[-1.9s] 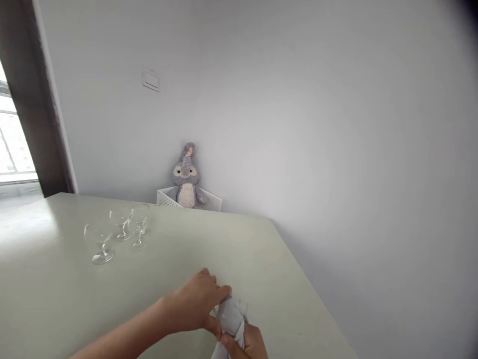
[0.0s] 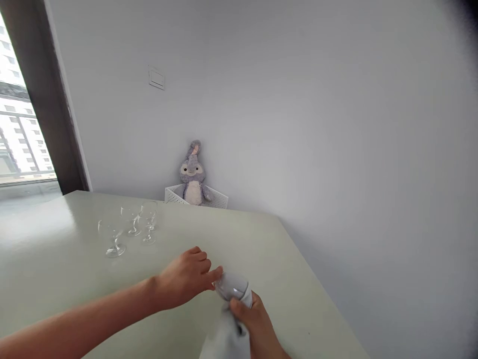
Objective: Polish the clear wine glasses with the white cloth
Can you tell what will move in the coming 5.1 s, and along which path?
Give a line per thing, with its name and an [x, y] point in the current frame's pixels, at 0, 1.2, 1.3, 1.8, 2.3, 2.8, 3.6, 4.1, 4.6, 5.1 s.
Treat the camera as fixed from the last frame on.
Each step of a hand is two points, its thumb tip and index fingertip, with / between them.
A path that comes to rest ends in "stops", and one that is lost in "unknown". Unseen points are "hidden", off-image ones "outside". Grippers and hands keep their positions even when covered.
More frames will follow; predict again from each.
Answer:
white cloth: [229, 329] [226, 267] [218, 266] [226, 251] [221, 261] [215, 258] [190, 298] stops
clear wine glass: [231, 286] [213, 279] [215, 273] [223, 249] [225, 243] [204, 235] [212, 239] [264, 231] [264, 229] [265, 227]
left hand: [213, 290]/[222, 276] [207, 280]/[204, 286] [208, 283]/[203, 290] [215, 259]/[218, 249] [218, 255]/[219, 248] [211, 239]/[202, 232] [218, 247]/[208, 231] [188, 256]/[187, 243] [188, 255]/[187, 244] [153, 241]/[149, 239]
right hand: [233, 302]/[224, 296] [225, 305]/[222, 277] [217, 295]/[211, 274] [240, 244]/[227, 242] [220, 255]/[215, 258] [214, 270]/[208, 262] [213, 257]/[211, 254] [261, 237]/[258, 239] unknown

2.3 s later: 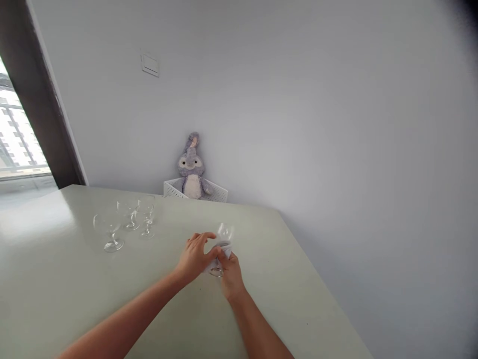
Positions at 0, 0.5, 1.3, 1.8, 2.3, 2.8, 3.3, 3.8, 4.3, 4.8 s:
white cloth: [220, 255] [214, 252] [190, 292] [190, 292] [190, 292] [190, 292] [190, 292] [178, 283] [219, 267] [226, 257]
clear wine glass: [223, 238] [202, 231] [211, 234] [264, 225] [264, 223] stops
clear wine glass: [146, 223] [146, 223] [146, 223] [146, 223] [146, 223] [146, 223] [146, 218] [150, 217] [181, 222] [198, 233]
left hand: [217, 250]/[218, 243] [210, 234]/[200, 227] [217, 242]/[207, 225] [187, 250]/[185, 237] [187, 249]/[186, 239] [151, 235]/[147, 233] [135, 225]/[142, 225] [139, 223]/[149, 223] [171, 225]/[174, 224] [191, 234]/[190, 229]
right hand: [219, 250]/[214, 253] [213, 265]/[207, 256] [212, 251]/[211, 248] [260, 231]/[258, 232] unknown

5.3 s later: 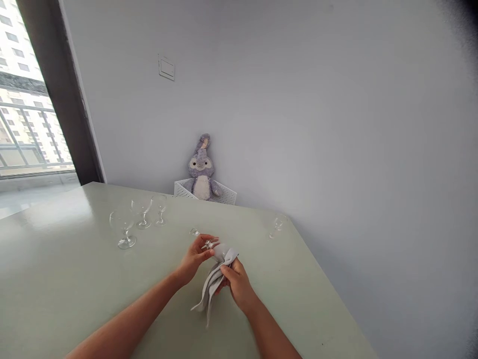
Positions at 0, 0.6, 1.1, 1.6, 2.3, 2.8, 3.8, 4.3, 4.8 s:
white cloth: [217, 276] [217, 268] [217, 267] [220, 269] [221, 264] [230, 272] [238, 254] [223, 258] [218, 261]
clear wine glass: [215, 248] [218, 255] [215, 258] [216, 255] [220, 256] [225, 258] [235, 251] [231, 242] [207, 245]
left hand: [214, 250]/[213, 240] [216, 249]/[221, 246] [212, 246]/[221, 246] [214, 248]/[220, 241] [213, 247]/[219, 245] [213, 261]/[215, 262] [222, 263]/[225, 255] [215, 255]/[222, 247] [216, 246]/[210, 237]
right hand: [221, 265]/[218, 257] [218, 263]/[215, 262] [208, 276]/[208, 271] [218, 266]/[215, 263] [216, 267]/[216, 267] [229, 269]/[225, 267] [248, 244]/[237, 247] [222, 258]/[219, 255] [216, 265]/[214, 270]

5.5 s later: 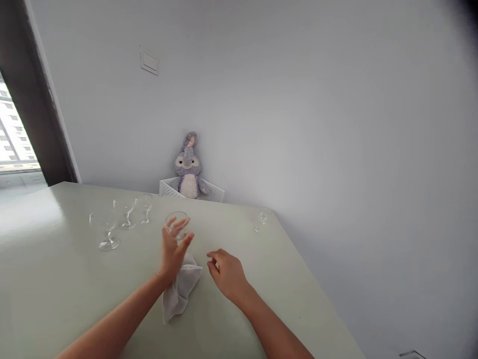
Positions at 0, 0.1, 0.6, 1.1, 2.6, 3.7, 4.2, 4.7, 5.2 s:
white cloth: [182, 287] [182, 287] [182, 287] [182, 287] [172, 290] [213, 270] [214, 270] [188, 257] [182, 265]
clear wine glass: [177, 227] [196, 237] [246, 221] [252, 217] [249, 220] stops
clear wine glass: [105, 229] [105, 229] [105, 229] [105, 229] [105, 236] [130, 226] [188, 230] hidden hidden
left hand: [192, 235]/[180, 222] [204, 245]/[197, 228] [206, 251]/[202, 237] [204, 249]/[202, 238] [88, 248]/[107, 237] [121, 231]/[128, 232] [182, 227]/[184, 231] [201, 244]/[206, 250] [186, 237]/[192, 238]
right hand: [208, 268]/[203, 261] [205, 262]/[202, 252] [239, 229]/[238, 229] [247, 223]/[247, 223] [192, 267]/[191, 262] [233, 243]/[228, 242] [238, 248]/[240, 244] [215, 227]/[213, 224] [190, 258]/[196, 238]

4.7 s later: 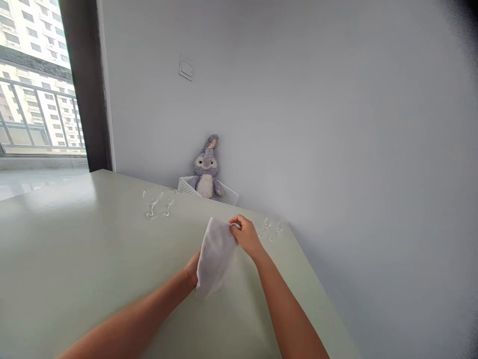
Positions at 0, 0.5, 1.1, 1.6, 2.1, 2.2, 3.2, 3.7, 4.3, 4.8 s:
white cloth: [215, 254] [210, 262] [220, 270] [219, 267] [214, 267] [216, 271] [236, 278] [235, 309] [229, 313] [228, 307]
clear wine glass: hidden hidden [221, 243] [221, 243] [222, 249] [219, 246] [243, 258] [232, 295] stops
left hand: [217, 243]/[222, 250] [204, 234]/[209, 236] [220, 246]/[221, 235] [217, 243]/[221, 235] [216, 241]/[220, 237] [218, 247]/[224, 238] [223, 254]/[230, 247] [224, 295]/[214, 301] [222, 297]/[209, 302] [218, 296]/[210, 299]
right hand: [233, 228]/[231, 226] [208, 255]/[214, 236] [229, 247]/[224, 248] [231, 249]/[223, 251] [225, 255]/[219, 257] [232, 250]/[222, 252] [248, 259]/[241, 267] [236, 319]/[238, 315] [233, 324]/[236, 326] [230, 324]/[230, 324]

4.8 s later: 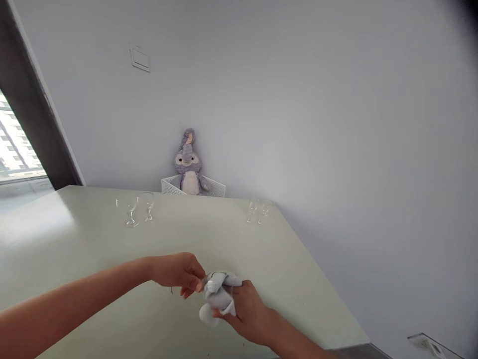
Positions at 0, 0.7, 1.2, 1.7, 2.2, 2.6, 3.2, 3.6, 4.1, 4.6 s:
white cloth: [218, 296] [220, 297] [218, 282] [210, 251] [222, 238] [216, 251] [206, 273] [200, 290] stops
clear wine glass: [213, 286] [218, 273] [199, 281] [211, 253] [219, 235] [220, 231] [211, 228] [213, 227] [263, 221] [265, 221]
left hand: [205, 288]/[199, 293] [202, 278]/[210, 269] [189, 288]/[187, 298] [202, 262]/[202, 268] [208, 246]/[213, 243] [210, 244]/[215, 235] [216, 240]/[204, 218] [218, 240]/[208, 218] [196, 243]/[189, 228] [192, 244]/[187, 230]
right hand: [219, 311]/[221, 311] [221, 285]/[219, 296] [227, 289]/[214, 295] [208, 272]/[206, 249] [236, 234]/[221, 231] [215, 243]/[208, 245] [219, 254]/[199, 263] [216, 250]/[215, 242] [260, 230]/[259, 231] [264, 227]/[264, 228]

